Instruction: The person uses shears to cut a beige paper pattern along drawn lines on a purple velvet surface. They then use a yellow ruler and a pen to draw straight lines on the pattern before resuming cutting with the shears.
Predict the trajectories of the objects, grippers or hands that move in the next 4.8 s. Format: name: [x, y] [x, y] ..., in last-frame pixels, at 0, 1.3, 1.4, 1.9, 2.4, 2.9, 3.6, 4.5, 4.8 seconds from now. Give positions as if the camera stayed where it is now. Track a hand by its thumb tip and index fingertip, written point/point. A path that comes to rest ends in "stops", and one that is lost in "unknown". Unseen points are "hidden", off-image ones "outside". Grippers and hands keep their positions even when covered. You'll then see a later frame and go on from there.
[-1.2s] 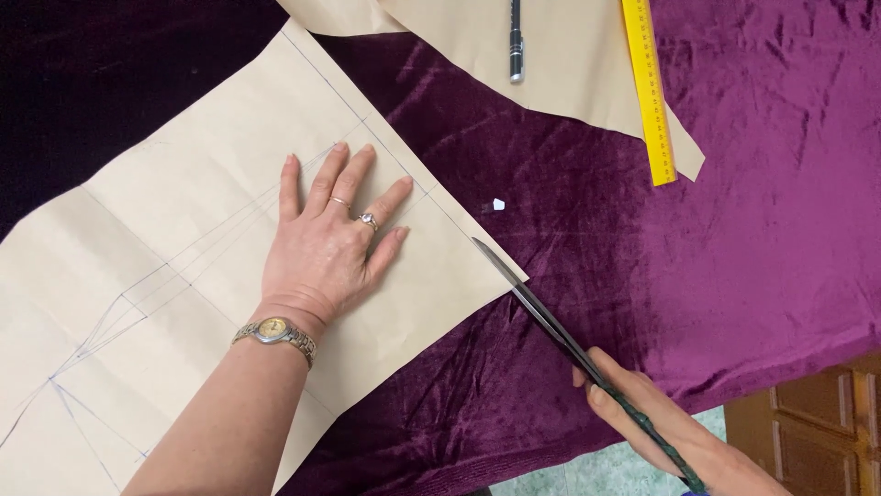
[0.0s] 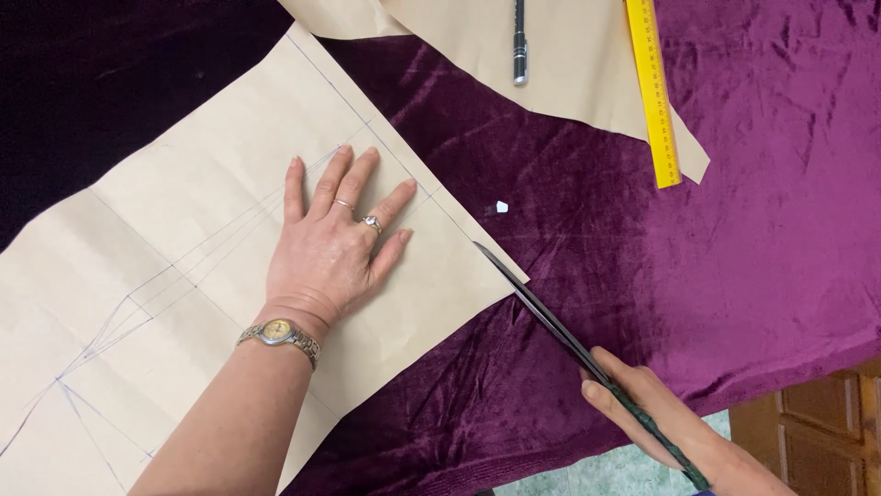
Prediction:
green-handled shears: [588, 362] [566, 341] [565, 340] [544, 316] [545, 316] [543, 315] [519, 288] [487, 265] [491, 266]
left hand: [408, 233]/[413, 184] [406, 239]/[411, 190] [407, 240]/[410, 191] [406, 242]/[392, 177] [409, 240]/[394, 177] [409, 241]/[394, 178] [411, 241]/[379, 172] [408, 244]/[375, 177] [397, 235]/[376, 180]
right hand: [580, 384]/[589, 398] [557, 361]/[565, 380] [558, 361]/[566, 380] [538, 334]/[533, 354] [537, 330]/[542, 354] [535, 330]/[538, 354] [508, 302]/[520, 327] [471, 273]/[447, 270] [474, 275]/[454, 270]

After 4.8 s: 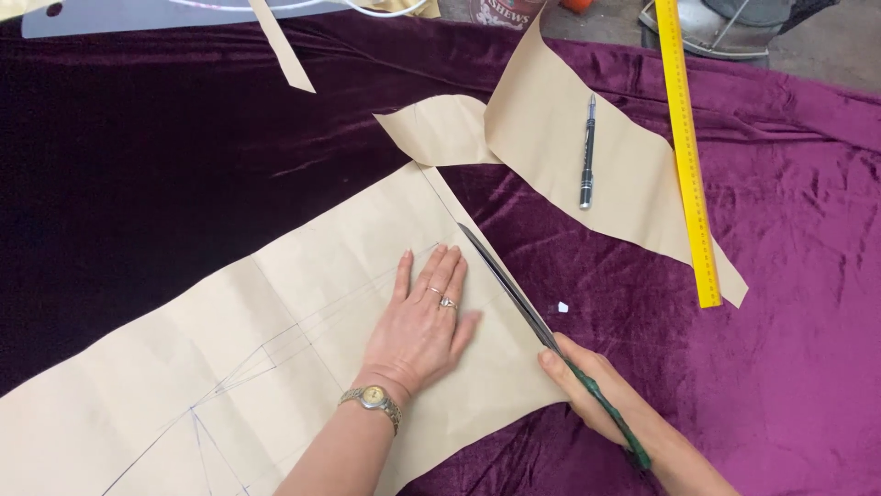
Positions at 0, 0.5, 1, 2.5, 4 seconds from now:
green-handled shears: [555, 347] [553, 347] [538, 326] [512, 291] [671, 227]
left hand: [475, 308]/[462, 258] [423, 228]/[424, 191] [410, 229]/[421, 192] [416, 224]/[416, 188] [413, 237]/[416, 203]
right hand: [541, 354]/[518, 345] [545, 355]/[538, 376] [528, 330]/[515, 305] [497, 294]/[480, 278] [650, 266]/[681, 247]

